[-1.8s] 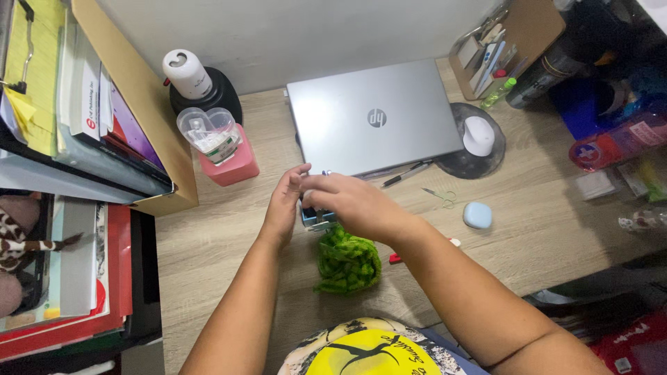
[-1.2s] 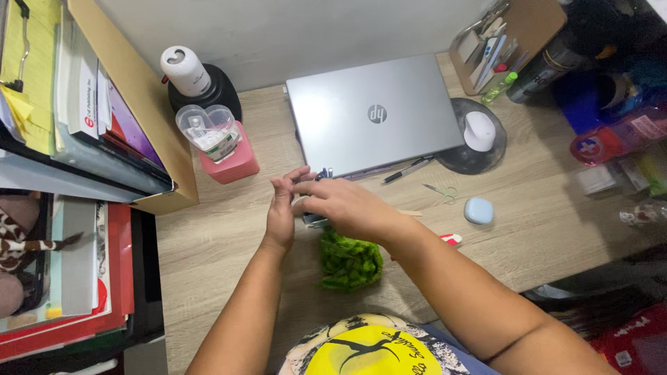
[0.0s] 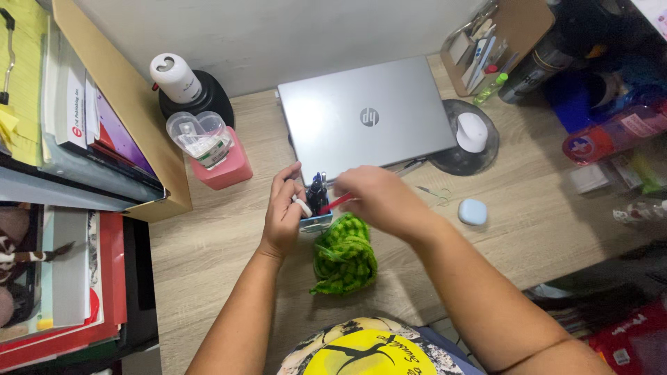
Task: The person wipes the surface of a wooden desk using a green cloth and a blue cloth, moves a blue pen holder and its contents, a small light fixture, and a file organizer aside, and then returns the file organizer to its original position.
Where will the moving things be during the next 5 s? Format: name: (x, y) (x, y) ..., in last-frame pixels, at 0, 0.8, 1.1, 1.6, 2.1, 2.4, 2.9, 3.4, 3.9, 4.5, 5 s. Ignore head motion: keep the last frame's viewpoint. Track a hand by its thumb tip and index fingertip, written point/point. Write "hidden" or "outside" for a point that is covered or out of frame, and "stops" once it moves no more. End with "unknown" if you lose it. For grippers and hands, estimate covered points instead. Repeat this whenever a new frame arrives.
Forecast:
red utility knife: (338, 202) (313, 206) stops
black pen: (413, 166) (399, 180) (390, 168) (335, 197) (310, 187) hidden hidden hidden hidden hidden hidden
purple pen: (358, 172) (358, 172) (358, 172) (358, 172) (358, 172) (350, 180) (355, 172) (338, 193) (319, 183) stops
small green scissors: (434, 193) (434, 193) (434, 193) (434, 193) (434, 193) (434, 193) (434, 193) (434, 193) (434, 193) (412, 193) (324, 197)
left hand: (297, 203)/(303, 202) (291, 186)/(299, 188) (298, 184)/(308, 182) (329, 204)/(300, 163) (322, 199)/(303, 161) (323, 187)/(320, 180) (316, 189)/(318, 180) (319, 184)/(323, 178) (276, 189)/(289, 166) (295, 200)/(284, 168) (326, 212)/(304, 170)
right hand: (343, 204)/(341, 193) (401, 184)/(395, 173) (396, 179)/(394, 169) (352, 199)/(341, 190) (324, 193)/(316, 179) (367, 184)/(366, 179) (382, 181)/(382, 179) (346, 189)/(348, 184) (354, 188)/(358, 163) (414, 199)/(423, 200) (328, 200)/(335, 195)

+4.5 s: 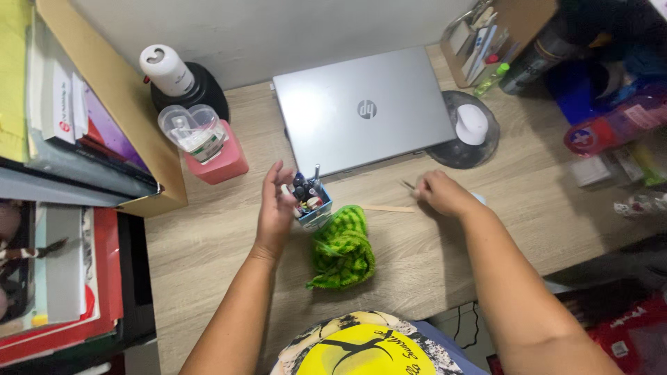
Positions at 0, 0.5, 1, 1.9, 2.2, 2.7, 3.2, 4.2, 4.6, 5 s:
blue pen holder: (314, 205) (312, 205) (312, 203) (310, 199) (303, 203) (233, 223) (212, 234) (188, 242) (264, 212) (384, 190)
green striped cloth: (343, 249) (343, 249) (343, 249) (343, 249) (343, 249) (343, 239) (384, 206) (273, 238) stops
white-handled scissors: (292, 200) (292, 200) (288, 196) (286, 197) (277, 202) (188, 229) (165, 248) (144, 253) (230, 216) (369, 189)
red utility knife: (314, 203) (314, 203) (310, 197) (305, 197) (296, 202) (203, 221) (177, 236) (139, 235) hidden hidden
purple pen: (316, 177) (316, 177) (316, 178) (318, 176) (310, 178) (220, 190) (202, 206) (174, 213) (265, 179) hidden
small green scissors: (411, 187) (323, 191) hidden hidden hidden hidden hidden hidden hidden hidden
flat wooden stick: (390, 208) (380, 211) (372, 213) (322, 192) (317, 196) (229, 206) hidden hidden hidden hidden
pink container with clear heart-shaped box on top: (205, 145) (205, 145) (205, 145) (205, 145) (205, 145) (205, 145) (205, 145) (230, 140) (365, 171) (441, 176)
left hand: (291, 195)/(280, 162) (323, 208)/(301, 164) (320, 212)/(297, 167) (323, 215)/(286, 164) (317, 220)/(276, 168) (242, 235)/(190, 195) (227, 250)/(166, 212) (199, 251)/(152, 224) (278, 228)/(233, 185) (395, 213)/(372, 161)
right hand: (412, 193)/(421, 194) (325, 195)/(333, 189) (374, 213)/(376, 200) (329, 188)/(331, 181) (327, 208)/(332, 177) (365, 202)/(365, 208) (358, 205)/(378, 172) (206, 176)/(247, 123) (334, 199)/(379, 151) (415, 197)/(462, 167)

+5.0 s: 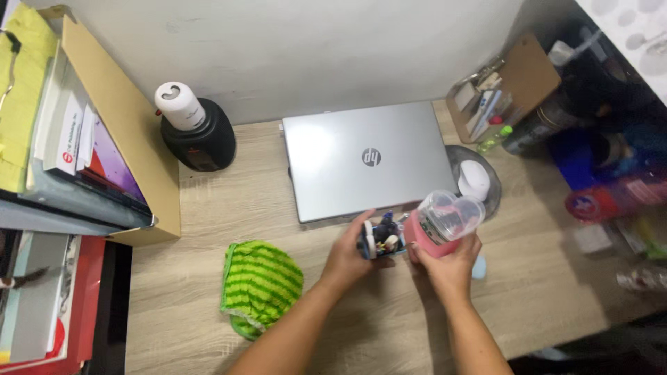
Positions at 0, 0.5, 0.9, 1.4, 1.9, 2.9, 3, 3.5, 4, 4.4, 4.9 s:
white-handled scissors: (369, 240) (392, 226) stops
pink container with clear heart-shaped box on top: (442, 225) (443, 224) (457, 220) stops
black and white cylindrical light fixture: (194, 126) (194, 126) (194, 126) (200, 129) (251, 125) (573, 252) (564, 242) (552, 229) (533, 230) stops
left hand: (394, 265)/(373, 209) (328, 220)/(309, 184) (167, 142)/(163, 142) (166, 134)/(177, 137) (210, 123)/(211, 122) (565, 226)/(551, 226) (556, 219)/(544, 221) (539, 218)/(529, 219) (459, 199)/(459, 184) (120, 244)/(112, 230) (157, 223)/(144, 216)
right hand: (415, 247)/(464, 221) (408, 231)/(460, 193) (225, 113)/(234, 115) (217, 99)/(223, 106) (289, 90)/(268, 95) (608, 247)/(578, 238) (599, 237)/(566, 229) (600, 210)/(580, 205) (498, 226)/(487, 184) (185, 241)/(185, 210) (163, 128)/(175, 119)

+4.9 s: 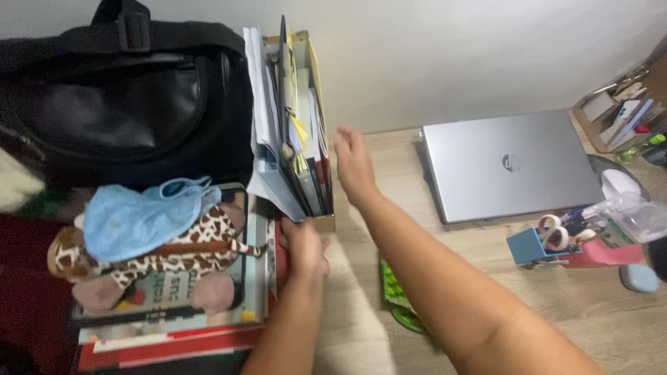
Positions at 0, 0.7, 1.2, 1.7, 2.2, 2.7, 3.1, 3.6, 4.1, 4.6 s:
green striped cloth: (401, 298) (401, 298) (401, 298) (401, 298) (401, 298) (401, 298) (401, 298) (401, 298) (423, 288) (409, 215)
cardboard file organizer with folders: (293, 130) (314, 131) (305, 136) (295, 130) (489, 155) outside (661, 273) (631, 314) stops
left hand: (311, 221)/(293, 215) (324, 222)/(302, 208) (347, 227)/(292, 217) (352, 249)/(289, 229) (539, 359)/(483, 290) outside/(636, 325) (616, 357)/(612, 287) (595, 335)/(599, 273) (406, 305)/(398, 277) (360, 268)/(341, 244)
right hand: (334, 136)/(335, 130) (349, 103)/(353, 103) (340, 89)/(338, 73) (400, 67)/(397, 53) outside outside outside outside (454, 290)/(451, 274) (396, 231)/(409, 205)

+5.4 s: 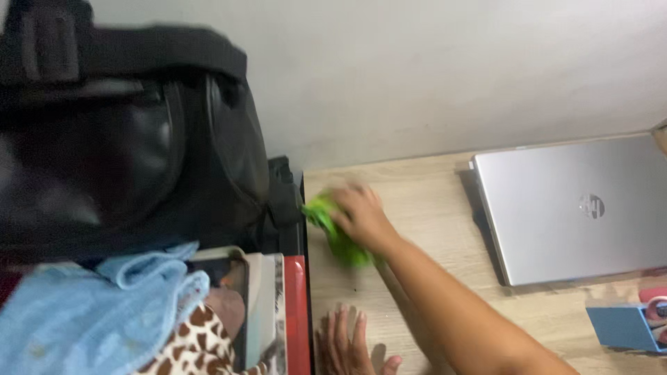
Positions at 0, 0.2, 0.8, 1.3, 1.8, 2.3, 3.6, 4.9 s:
green striped cloth: (339, 227) (337, 203) (423, 290) (424, 198) (345, 208) outside (408, 210) outside
left hand: (398, 356)/(359, 315) (398, 359)/(356, 318) outside/(341, 332) outside/(331, 323) outside/(332, 322) outside outside/(337, 366) outside/(353, 362)
right hand: (330, 217)/(327, 203) (313, 194)/(308, 176) (431, 269)/(424, 232) (388, 193)/(424, 166) (330, 223)/(319, 198) outside (392, 201)/(399, 181) outside

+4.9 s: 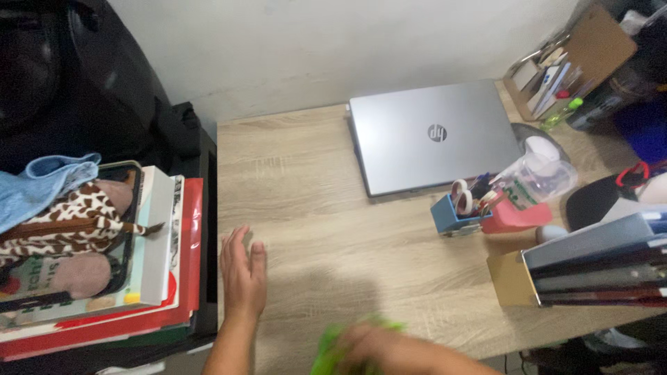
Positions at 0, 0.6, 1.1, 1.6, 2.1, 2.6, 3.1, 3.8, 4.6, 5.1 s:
green striped cloth: (354, 346) (335, 203) (320, 134) (342, 242) (367, 237) (367, 236) (365, 238) (405, 247) (350, 275) (488, 334)
small black oval case: hidden hidden hidden hidden hidden hidden (343, 164) (318, 227) (315, 258) (284, 285)
left hand: (259, 242)/(246, 227) (292, 239)/(268, 222) (294, 239)/(271, 222) (311, 189)/(309, 175) (379, 158)/(373, 125) (382, 155)/(374, 127) (344, 178)/(340, 155) (318, 222)/(316, 222) (322, 257)/(317, 239) (290, 277)/(286, 265)
right hand: (373, 322)/(362, 319) (310, 198)/(318, 178) (305, 121)/(317, 110) (324, 246)/(317, 229) (354, 253)/(350, 233) (354, 254)/(349, 235) (353, 247)/(346, 229) (390, 238)/(389, 226) (335, 278)/(328, 260) (487, 340)/(471, 308)

